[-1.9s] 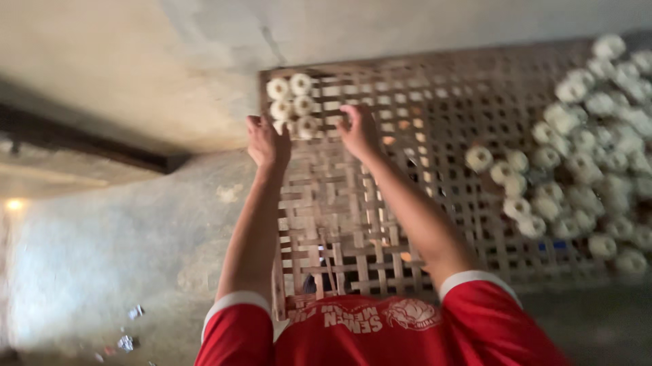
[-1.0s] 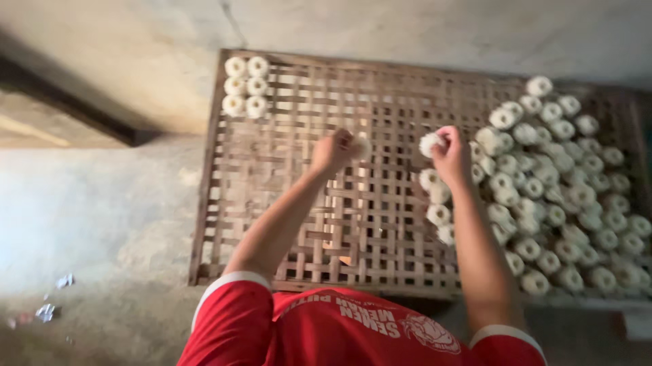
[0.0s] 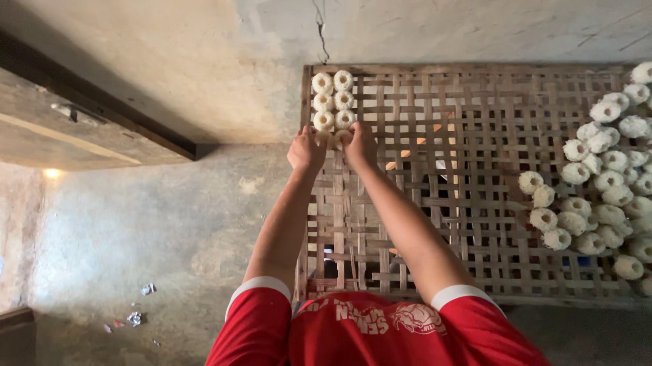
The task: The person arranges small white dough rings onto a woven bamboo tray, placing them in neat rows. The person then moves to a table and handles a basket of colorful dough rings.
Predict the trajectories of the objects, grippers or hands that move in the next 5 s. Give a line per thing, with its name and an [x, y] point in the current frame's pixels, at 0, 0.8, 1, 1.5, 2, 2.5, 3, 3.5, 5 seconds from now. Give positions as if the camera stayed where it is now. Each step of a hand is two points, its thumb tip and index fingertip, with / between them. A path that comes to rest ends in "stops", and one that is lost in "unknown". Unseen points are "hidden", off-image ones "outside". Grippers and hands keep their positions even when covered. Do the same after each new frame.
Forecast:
white dough ring: [323, 140] [340, 150] [340, 150] [340, 150] [340, 150] [338, 162] [344, 162] [338, 173] [338, 173]
white dough ring: [343, 138] [360, 149] [360, 149] [360, 149] [360, 149] [358, 160] [364, 161] [358, 171] [358, 171]
white dough ring: [531, 182] [531, 182] [529, 184] [351, 181] [336, 178] [340, 181] [340, 181] [343, 170] [331, 200]
white dough ring: [543, 196] [560, 203] [559, 207] [413, 177] [353, 177] [359, 180] [359, 180] [370, 171] [351, 198]
left hand: [325, 140]/[314, 133] [529, 176]/[535, 164] [532, 182]/[539, 175] [352, 181]/[338, 172] [336, 176]/[327, 170] [331, 161]/[325, 154] [341, 160]/[324, 151] [347, 167]/[333, 160] [327, 209]/[314, 204]
right hand: [345, 134]/[352, 129] [564, 198]/[558, 190] [553, 202]/[558, 190] [414, 171]/[418, 164] [359, 168]/[363, 165] [360, 161]/[365, 158] [366, 158]/[374, 153] [369, 163]/[374, 157] [348, 201]/[351, 196]

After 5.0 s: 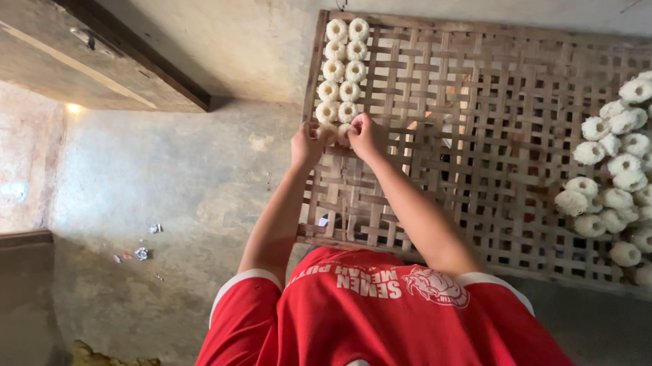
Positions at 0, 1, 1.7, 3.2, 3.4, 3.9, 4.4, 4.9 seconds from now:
white dough ring: [326, 133] [366, 203] stops
white dough ring: [346, 134] [394, 181] stops
white dough ring: hidden hidden [376, 190] hidden [362, 206] stops
white dough ring: hidden [581, 193] [454, 206] hidden [382, 223] stops
white dough ring: hidden hidden hidden hidden hidden [619, 243] [378, 227] [345, 225]
white dough ring: hidden hidden hidden hidden hidden [613, 278] [457, 233] [365, 220]
left hand: [328, 132]/[316, 126] [512, 196]/[517, 178] [379, 199]/[381, 180] [408, 177]/[410, 165] [522, 219]/[526, 210] [602, 239]/[600, 216] [381, 221]/[374, 209] [346, 218]/[338, 210]
right hand: [350, 127]/[354, 122] [569, 190]/[574, 193] [447, 200]/[454, 190] [533, 197]/[540, 191] outside [612, 277]/[628, 276] [460, 228]/[465, 216] [369, 212]/[373, 208]

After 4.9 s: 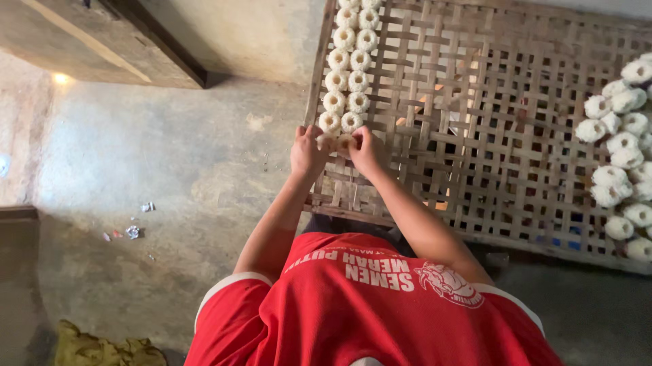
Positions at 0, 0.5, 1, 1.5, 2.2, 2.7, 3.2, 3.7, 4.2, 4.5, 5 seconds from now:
white dough ring: [326, 142] [347, 171] [370, 205] stops
white dough ring: [346, 144] [380, 196] stops
white dough ring: hidden hidden hidden [593, 192] [334, 207] [339, 197] [364, 227] stops
white dough ring: hidden hidden hidden [597, 235] [372, 209] [360, 201] [386, 229] stops
white dough ring: hidden hidden hidden hidden hidden hidden hidden [648, 250] [589, 241] [364, 222] [353, 241]
white dough ring: hidden hidden hidden hidden hidden hidden outside outside [651, 290] [500, 286] [390, 278]
left hand: [328, 141]/[320, 135] [358, 121]/[356, 107] [579, 172]/[583, 163] [581, 188]/[587, 172] [330, 202]/[324, 193] [338, 189]/[331, 184] [473, 208]/[480, 195] [634, 242]/[632, 225] [577, 240]/[565, 215] [367, 226]/[362, 213] [352, 240]/[346, 228]
right hand: [351, 140]/[356, 136] [435, 138]/[442, 133] [600, 200]/[605, 212] [577, 234]/[594, 230] [372, 200]/[374, 192] [361, 189]/[367, 187] [596, 233]/[605, 228] [628, 293]/outside [598, 265]/[612, 262] [457, 244]/[459, 238] [374, 239]/[380, 234]

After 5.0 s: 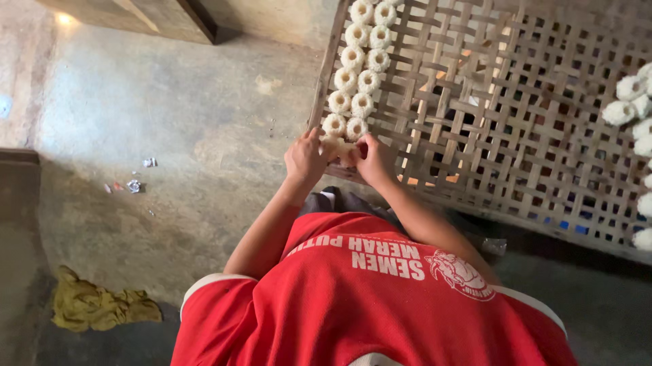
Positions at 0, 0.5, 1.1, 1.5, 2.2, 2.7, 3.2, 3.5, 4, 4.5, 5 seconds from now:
white dough ring: [357, 128] [357, 128] [348, 137] [296, 172] stops
white dough ring: [328, 147] [324, 157] [321, 154] [255, 193] stops
white dough ring: [348, 154] [345, 161] [295, 199] stops
white dough ring: hidden hidden hidden hidden [609, 101] [447, 97] outside outside outside stops
white dough ring: hidden hidden hidden hidden hidden hidden hidden hidden hidden [596, 107] outside
left hand: [327, 147]/[322, 135] [337, 156]/[331, 146] [339, 156]/[335, 152] [346, 142]/[343, 140] [478, 150]/[478, 143] [420, 98]/[421, 97] [350, 52]/[348, 39] [345, 62]/[347, 49] [381, 88]/[388, 78] [386, 105]/[395, 94] [371, 109]/[375, 99]
right hand: [352, 150]/[357, 145] [357, 148]/[362, 144] [351, 133]/[356, 133] [397, 132]/[403, 124] [580, 113]/[597, 109] [445, 109]/[446, 102] outside outside [596, 49]/[613, 40] [589, 112]/[598, 114] [417, 6]/outside

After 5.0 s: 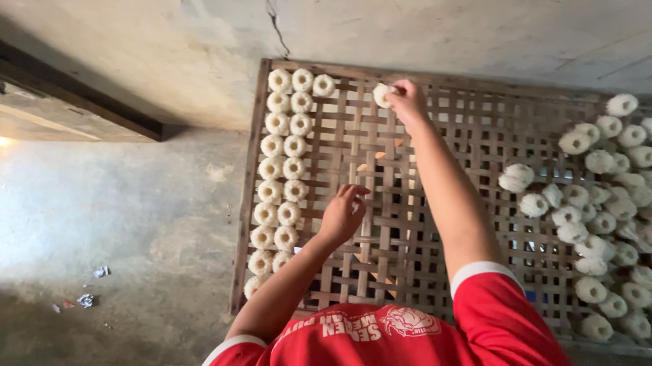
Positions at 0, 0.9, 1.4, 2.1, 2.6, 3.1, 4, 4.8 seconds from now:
white dough ring: [384, 95] [368, 93] stops
white dough ring: hidden hidden [544, 197] [345, 106] [335, 111] [346, 108] [346, 117] [342, 110]
white dough ring: hidden hidden hidden [358, 138] [349, 139] [371, 126] [371, 118] [357, 136]
white dough ring: hidden hidden [554, 212] [408, 167] [389, 164] stops
left hand: [364, 202]/[366, 192] [506, 167]/[514, 155] [560, 195]/[559, 171] [356, 144]/[351, 133] [341, 127]/[339, 124] [354, 112]/[342, 103] [351, 111]/[348, 99] [358, 104]/[353, 86]
right hand: [388, 99]/[391, 90] [574, 155]/[575, 146] [578, 219]/[587, 195] [422, 165]/[422, 156] [374, 117]/[370, 111] [371, 121]/[376, 120] [372, 109]/[377, 110] [391, 107]/[391, 94]

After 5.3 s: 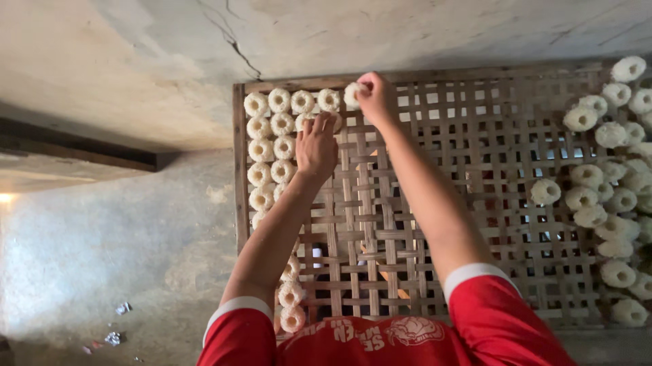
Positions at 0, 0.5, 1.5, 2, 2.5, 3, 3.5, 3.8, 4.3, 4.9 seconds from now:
white dough ring: [356, 95] [346, 151] stops
white dough ring: hidden hidden [317, 205] [321, 186] [306, 198] stops
white dough ring: hidden hidden [363, 187] [342, 181] [328, 194] stops
white dough ring: hidden hidden hidden hidden hidden [569, 241] [314, 244] [311, 236] [314, 231] [331, 236]
white dough ring: hidden hidden hidden hidden hidden [606, 234] [383, 225] [333, 226] [335, 221] [351, 231]
left hand: [333, 144]/[335, 118] [407, 123]/[416, 104] [322, 208]/[314, 198] [321, 185]/[316, 180] [462, 210]/[465, 194] [577, 243]/[567, 218] [312, 237]/[304, 230] [313, 232]/[301, 223] [314, 225]/[304, 217] [555, 260]/[549, 240]
right hand: [358, 93]/[359, 88] [410, 103]/[419, 79] [369, 184]/[370, 173] [344, 175]/[349, 168] [548, 188]/[547, 183] [587, 222]/[600, 219] [385, 210]/[388, 201] [337, 211]/[342, 204] [335, 209]/[340, 205] [633, 251]/[635, 246]

